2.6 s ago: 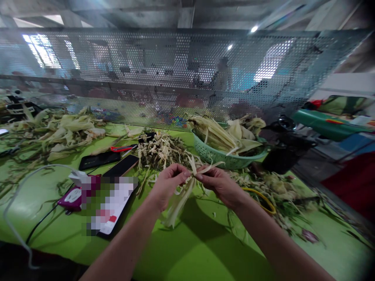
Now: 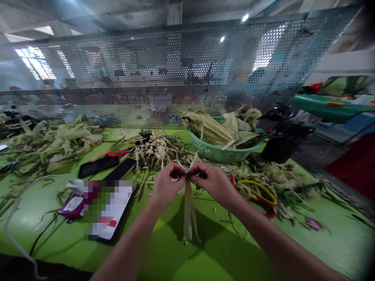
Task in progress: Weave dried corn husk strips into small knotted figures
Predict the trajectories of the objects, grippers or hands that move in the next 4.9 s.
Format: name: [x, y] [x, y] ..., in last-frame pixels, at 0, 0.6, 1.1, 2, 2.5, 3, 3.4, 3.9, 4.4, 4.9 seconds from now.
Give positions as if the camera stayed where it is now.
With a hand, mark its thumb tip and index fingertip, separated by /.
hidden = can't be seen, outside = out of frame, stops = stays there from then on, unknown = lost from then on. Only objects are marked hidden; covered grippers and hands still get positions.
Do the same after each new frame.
right hand: [190, 178]/[188, 176] [190, 173]/[186, 172] [191, 174]/[191, 173] [190, 172]/[192, 172] [191, 173]/[193, 173] [192, 176]/[194, 178] [198, 169]/[194, 166] [195, 175]/[194, 174] [190, 175]/[191, 176] [191, 177]/[188, 175]

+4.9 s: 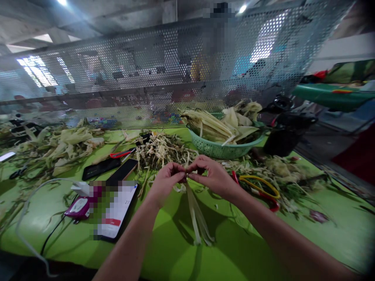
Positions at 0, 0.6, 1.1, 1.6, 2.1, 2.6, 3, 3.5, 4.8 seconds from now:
knotted corn husk strips: [188, 185] [189, 186] [190, 182] [192, 183] [191, 181] [191, 181] [192, 180] [192, 179] [183, 178]
left hand: [187, 173]/[184, 171] [187, 179]/[186, 177] [185, 170]/[182, 171] [185, 172]/[185, 173] [184, 175]/[188, 171] [184, 173]/[186, 172] [188, 174]/[186, 173] [187, 172]/[189, 170] [178, 163]/[175, 167]
right hand: [191, 174]/[188, 172] [189, 174]/[191, 176] [189, 173]/[186, 169] [192, 175]/[190, 176] [190, 174]/[190, 175] [192, 171]/[191, 173] [191, 171]/[192, 172] [190, 170]/[193, 173] [195, 163]/[200, 169]

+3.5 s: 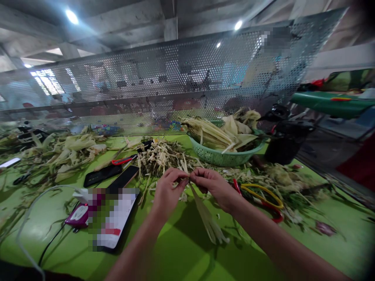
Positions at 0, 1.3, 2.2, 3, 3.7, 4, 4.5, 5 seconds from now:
knotted corn husk strips: [192, 187] [183, 185] [187, 183] [187, 188] [179, 193] [174, 211] stops
red and yellow handled scissors: [252, 194] [252, 194] [252, 194] [252, 194] [245, 197] [244, 198] [262, 202] [227, 239]
left hand: [187, 180]/[189, 178] [178, 171]/[176, 174] [188, 178]/[186, 179] [192, 183]/[190, 185] [184, 181]/[181, 181] [177, 198]/[175, 195] [172, 198]/[170, 195] [172, 199]/[171, 196]
right hand: [190, 177]/[193, 181] [195, 171]/[200, 177] [190, 175]/[190, 176] [189, 182]/[191, 181] [259, 206]/[248, 198] [257, 207]/[246, 190] [253, 195]/[245, 185] [218, 237]/[214, 208]

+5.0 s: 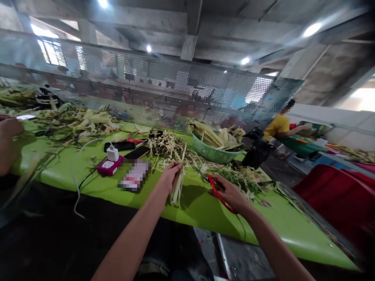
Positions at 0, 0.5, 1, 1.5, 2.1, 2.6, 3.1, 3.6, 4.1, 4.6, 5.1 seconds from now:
knotted corn husk strips: [180, 173] [181, 173] [182, 176] [184, 177] [184, 177] [185, 174] [189, 177] [190, 179] [190, 173] [191, 178] [201, 176]
red and yellow handled scissors: [214, 188] [207, 190] [208, 190] [209, 190] [211, 189] [218, 182] [242, 192] stops
left hand: [184, 165]/[180, 165] [185, 166]/[181, 166] [186, 169]/[183, 169] [188, 170]/[186, 171] [188, 169]/[185, 170] [188, 168]/[184, 168] [189, 169]/[185, 168] [192, 173]/[188, 172] [190, 169]/[187, 168] [178, 161]/[172, 156] [194, 178]/[194, 181]
right hand: [209, 190]/[207, 178] [201, 191]/[200, 181] [202, 192]/[202, 181] [202, 191]/[202, 181] [205, 191]/[203, 182] [217, 184]/[217, 175] [197, 183]/[192, 182] [206, 180]/[205, 183] [198, 183]/[196, 182] [199, 183]/[198, 181] [209, 173]/[209, 171]

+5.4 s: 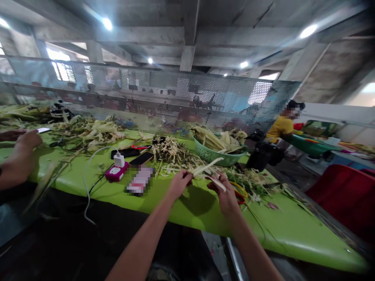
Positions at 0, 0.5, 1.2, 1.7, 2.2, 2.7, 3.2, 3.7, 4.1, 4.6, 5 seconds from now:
knotted corn husk strips: [199, 172] [200, 171] [201, 175] [203, 177] [200, 185] [201, 183] [203, 180] [201, 183] [197, 178] [202, 182] [203, 183]
left hand: [193, 174]/[192, 179] [200, 177]/[197, 179] [202, 181]/[200, 187] [205, 183]/[201, 187] [198, 178]/[196, 185] [200, 181]/[198, 184] [200, 183]/[198, 187] [199, 185]/[199, 187] [197, 177]/[198, 182] [204, 182]/[203, 188] [202, 183]/[199, 188]
right hand: [212, 176]/[212, 172] [210, 177]/[215, 170] [206, 181]/[209, 182] [205, 181]/[206, 178] [200, 186]/[199, 185] [209, 179]/[205, 184] [209, 178]/[209, 180] [200, 184]/[199, 181] [209, 179]/[206, 175] [206, 178]/[203, 181] [208, 178]/[209, 180]

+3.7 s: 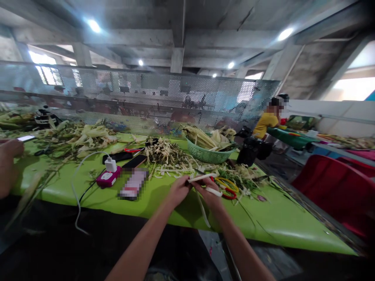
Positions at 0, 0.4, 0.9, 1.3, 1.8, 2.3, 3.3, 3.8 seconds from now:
knotted corn husk strips: [194, 181] [190, 177] [194, 180] [196, 181] [188, 177] [187, 175] [184, 176] [183, 185]
left hand: [192, 184]/[192, 186] [190, 176]/[191, 180] [196, 181]/[195, 186] [194, 181]/[192, 187] [187, 174]/[185, 181] stops
right hand: [192, 182]/[192, 180] [200, 177]/[198, 173] [198, 176]/[196, 180] [200, 176]/[201, 179] [218, 169]/[215, 172] [210, 165]/[209, 164] [195, 181]/[193, 178] [183, 187]/[180, 186]

